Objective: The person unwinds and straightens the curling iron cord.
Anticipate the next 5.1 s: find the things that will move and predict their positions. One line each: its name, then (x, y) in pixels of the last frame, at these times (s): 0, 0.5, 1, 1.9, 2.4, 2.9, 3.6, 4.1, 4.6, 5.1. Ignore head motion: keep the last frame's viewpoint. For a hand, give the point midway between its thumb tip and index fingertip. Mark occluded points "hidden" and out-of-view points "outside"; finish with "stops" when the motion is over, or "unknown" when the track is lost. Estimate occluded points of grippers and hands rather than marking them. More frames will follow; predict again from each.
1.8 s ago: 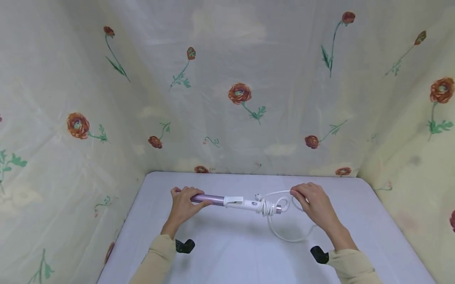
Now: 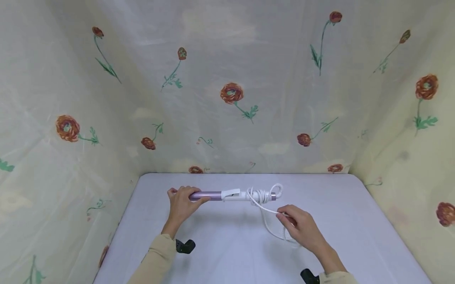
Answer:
purple and white curling iron with cord: (231, 195) (230, 205) (232, 206) (230, 189) (231, 188) (230, 189) (229, 193) (231, 198) stops
right hand: (282, 211) (286, 191) (285, 186) (268, 214) (256, 208) (255, 214) (263, 215) (270, 198) (273, 184) (271, 200)

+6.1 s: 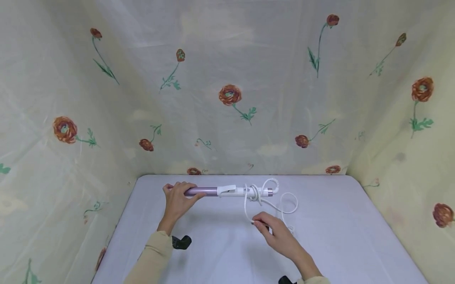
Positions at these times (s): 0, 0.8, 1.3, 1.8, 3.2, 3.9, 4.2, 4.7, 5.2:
purple and white curling iron with cord: (227, 191) (225, 201) (223, 189) (226, 190) (228, 199) (227, 197) (228, 192) (226, 188) (225, 197)
right hand: (259, 218) (277, 181) (268, 203) (259, 203) (274, 191) (275, 191) (264, 203) (255, 211) (268, 202)

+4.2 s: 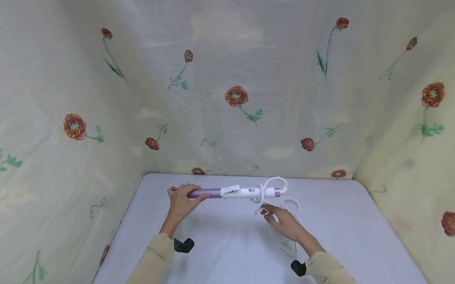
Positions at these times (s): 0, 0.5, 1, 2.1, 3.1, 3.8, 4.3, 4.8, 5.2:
purple and white curling iron with cord: (232, 192) (230, 189) (229, 198) (227, 189) (229, 191) (231, 199) (231, 205) (226, 200) (228, 195)
right hand: (268, 205) (259, 213) (272, 204) (269, 207) (254, 228) (267, 194) (272, 175) (276, 186) (267, 211)

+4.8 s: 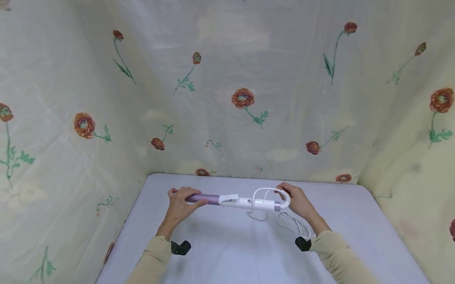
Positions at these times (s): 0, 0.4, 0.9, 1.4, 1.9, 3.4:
purple and white curling iron with cord: (230, 201) (232, 196) (234, 195) (234, 201) (231, 212) hidden
left hand: (216, 194) (217, 190) (218, 191) (218, 195) (217, 204) unknown
right hand: (281, 188) (271, 213) (268, 243) (287, 214) (288, 187) unknown

